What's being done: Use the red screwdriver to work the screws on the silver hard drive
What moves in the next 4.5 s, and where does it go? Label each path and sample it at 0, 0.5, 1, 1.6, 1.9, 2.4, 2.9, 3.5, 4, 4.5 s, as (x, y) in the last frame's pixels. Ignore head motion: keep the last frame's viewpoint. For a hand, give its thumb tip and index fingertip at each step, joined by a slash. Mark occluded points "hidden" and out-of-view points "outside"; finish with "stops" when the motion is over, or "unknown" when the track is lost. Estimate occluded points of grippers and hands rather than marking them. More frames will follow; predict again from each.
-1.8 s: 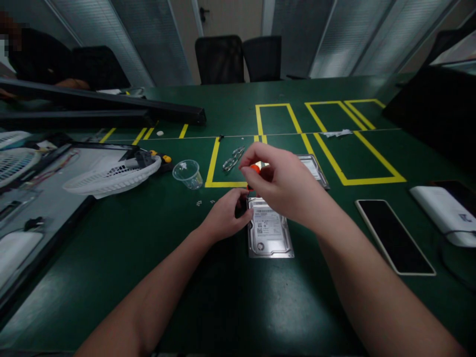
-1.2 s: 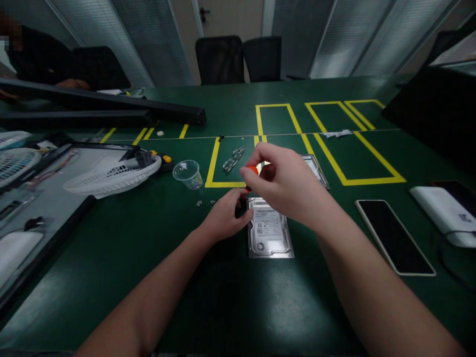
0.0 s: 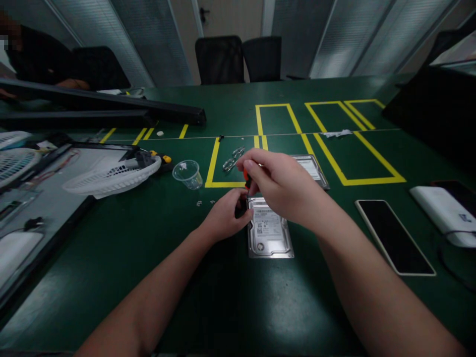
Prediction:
right hand: (244, 163)/(239, 174) (243, 173)/(246, 177) (243, 166)/(244, 174) (243, 164)/(237, 174) (241, 170)/(247, 176) (244, 162)/(240, 176) (240, 171)/(243, 180) (242, 170)/(245, 178) (243, 163)/(239, 175) (240, 168)/(238, 179)

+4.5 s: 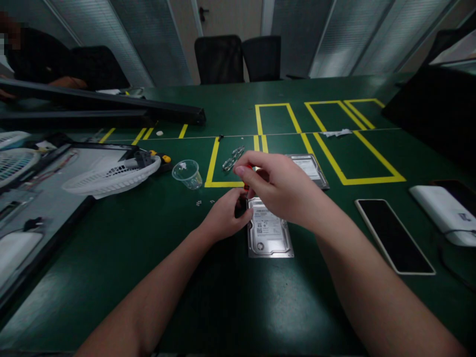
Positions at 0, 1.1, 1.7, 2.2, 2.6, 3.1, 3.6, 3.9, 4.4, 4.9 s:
right hand: (240, 168)/(238, 179) (242, 168)/(249, 174) (244, 163)/(243, 172) (244, 161)/(241, 173) (245, 166)/(247, 171) (247, 159)/(244, 169) (243, 164)/(244, 175) (247, 160)/(245, 168) (244, 160)/(242, 173) (246, 165)/(250, 171)

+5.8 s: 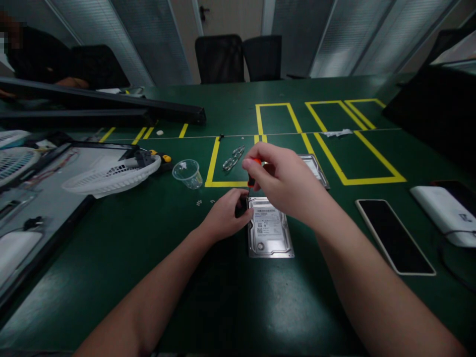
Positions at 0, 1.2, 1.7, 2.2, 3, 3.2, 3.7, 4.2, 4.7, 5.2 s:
right hand: (247, 161)/(245, 170) (246, 165)/(251, 169) (246, 160)/(246, 169) (244, 160)/(242, 174) (246, 159)/(237, 169) (245, 163)/(246, 172) (245, 160)/(240, 173) (237, 173)/(240, 182) (242, 167)/(248, 176) (244, 162)/(238, 172)

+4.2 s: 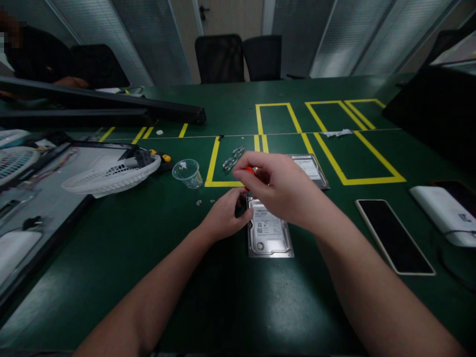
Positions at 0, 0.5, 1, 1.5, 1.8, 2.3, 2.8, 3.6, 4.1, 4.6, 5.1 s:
right hand: (237, 173)/(240, 182) (241, 167)/(247, 176) (243, 162)/(237, 172) (240, 172)/(239, 180) (244, 162)/(237, 173) (239, 170)/(241, 182) (242, 169)/(246, 178) (240, 173)/(243, 181) (243, 164)/(241, 177) (237, 167)/(239, 181) (242, 171)/(243, 178)

